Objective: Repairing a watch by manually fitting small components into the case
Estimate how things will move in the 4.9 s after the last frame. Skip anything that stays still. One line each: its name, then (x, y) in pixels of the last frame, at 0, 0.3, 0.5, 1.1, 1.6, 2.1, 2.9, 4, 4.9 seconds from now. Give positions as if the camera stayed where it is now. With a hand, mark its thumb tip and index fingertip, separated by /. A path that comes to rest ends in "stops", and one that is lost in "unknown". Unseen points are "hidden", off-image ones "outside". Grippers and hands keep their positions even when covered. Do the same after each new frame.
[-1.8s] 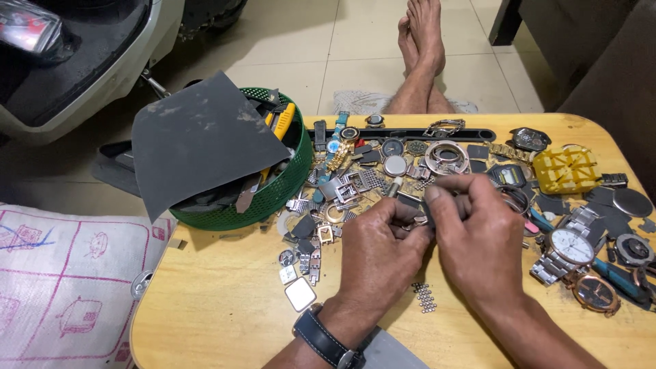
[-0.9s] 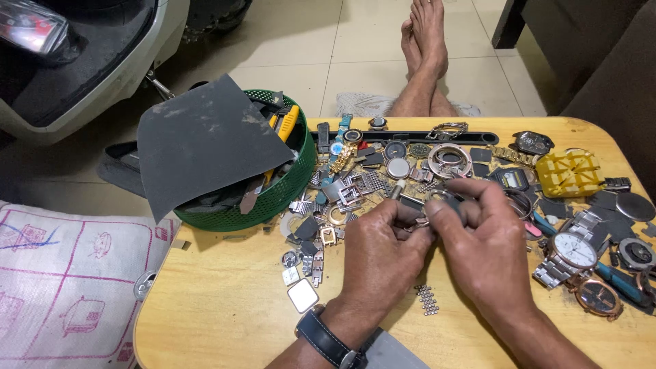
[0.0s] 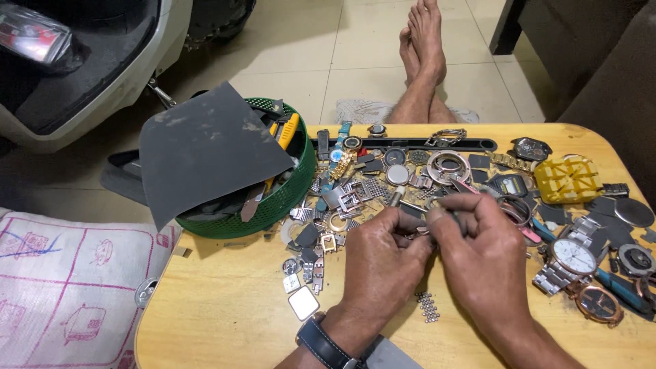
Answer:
small dark sandpaper piece: (451, 218) (450, 219) (451, 213) (454, 223) (451, 220) (455, 215) (454, 201) (448, 202) (447, 212)
right hand: (436, 220)/(441, 211) (437, 224)/(441, 212) (440, 215)/(444, 205) (437, 226)/(442, 212) (436, 227)/(445, 204) (442, 220)/(452, 201) (452, 209)/(454, 195) (449, 211)/(452, 196) (435, 222)/(440, 200)

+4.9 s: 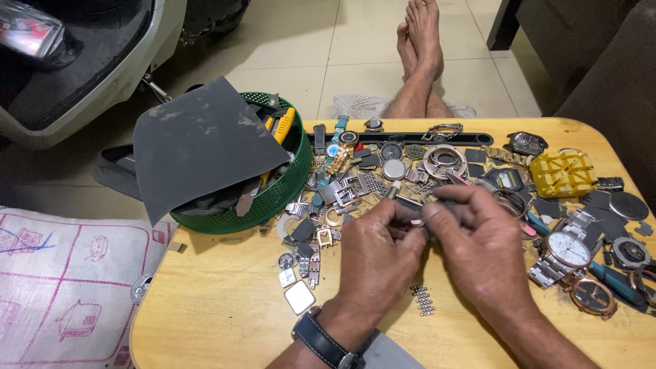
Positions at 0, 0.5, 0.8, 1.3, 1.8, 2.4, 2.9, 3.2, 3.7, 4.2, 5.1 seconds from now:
small dark sandpaper piece: (445, 207) (448, 208) (448, 207) (442, 199) (433, 196) (434, 206) (433, 205) (433, 204) (434, 200) (431, 209) (434, 207)
right hand: (433, 218)/(438, 195) (433, 214)/(441, 198) (433, 213)/(438, 201) (449, 198)/(453, 183) (439, 199)/(439, 188) (440, 204)/(442, 195) (438, 204)/(437, 194) (438, 203)/(440, 193) (440, 204)/(443, 192) (436, 209)/(435, 199) (440, 214)/(443, 202)

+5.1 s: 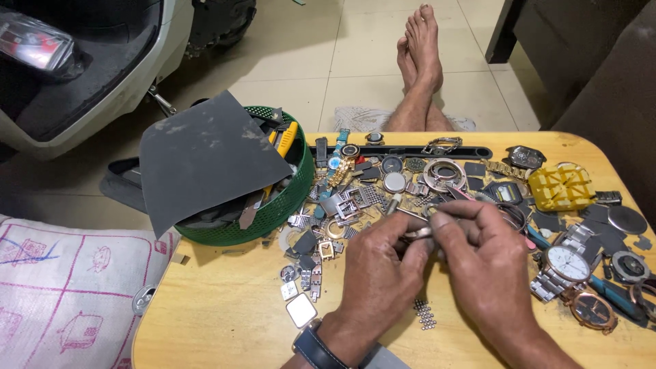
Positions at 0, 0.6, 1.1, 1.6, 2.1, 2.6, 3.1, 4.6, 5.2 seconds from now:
small dark sandpaper piece: (434, 220) (435, 222) (433, 231) (448, 224) (450, 225) (452, 226) (455, 225) (433, 228) (436, 220)

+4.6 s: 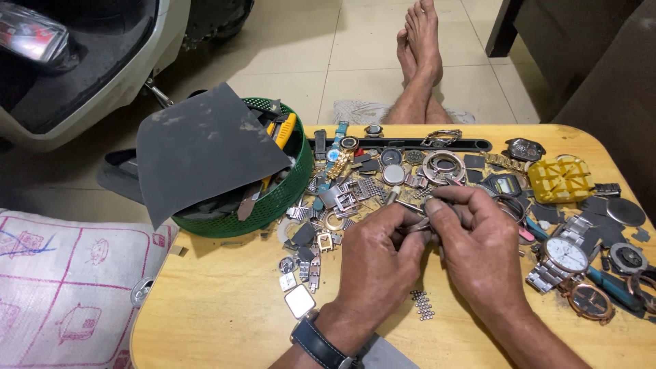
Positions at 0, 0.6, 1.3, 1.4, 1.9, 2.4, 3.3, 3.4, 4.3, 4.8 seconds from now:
silver metal watch case: (413, 218) (414, 220) (416, 220) (413, 220) (411, 220) (410, 217) (413, 219) (408, 215) (427, 221) (425, 209)
small dark sandpaper piece: (432, 218) (435, 211) (430, 205) (432, 212) (433, 211) (442, 209) (427, 209) (424, 219) (446, 212) (439, 213)
left hand: (419, 236)/(422, 235) (425, 236)/(423, 235) (424, 238)/(426, 236) (424, 239)/(424, 239) (423, 240)/(424, 236) (423, 235)/(423, 232) (428, 239)/(425, 232) (424, 237)/(420, 228) (437, 237)/(437, 230) (430, 226)/(435, 223)
right hand: (432, 211)/(434, 198) (434, 210)/(439, 195) (434, 205)/(439, 195) (431, 209)/(436, 199) (430, 211)/(434, 198) (430, 213)/(438, 200) (431, 206)/(429, 196) (428, 214)/(423, 201) (450, 208)/(456, 193) (442, 206)/(442, 199)

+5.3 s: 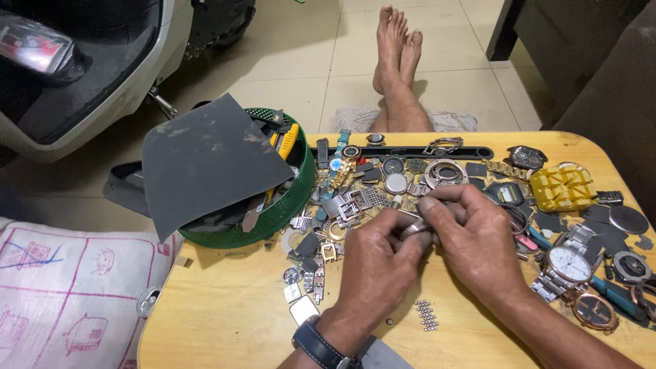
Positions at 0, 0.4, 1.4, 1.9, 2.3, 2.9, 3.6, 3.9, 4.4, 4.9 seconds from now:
left hand: (425, 241)/(424, 235) (416, 238)/(417, 237) (415, 226)/(411, 225) (415, 226)/(419, 219) (416, 230)/(419, 224) (413, 227)/(415, 222) (412, 229)/(417, 224) (408, 226)/(410, 222) (406, 227)/(408, 221) (411, 229)/(414, 224)

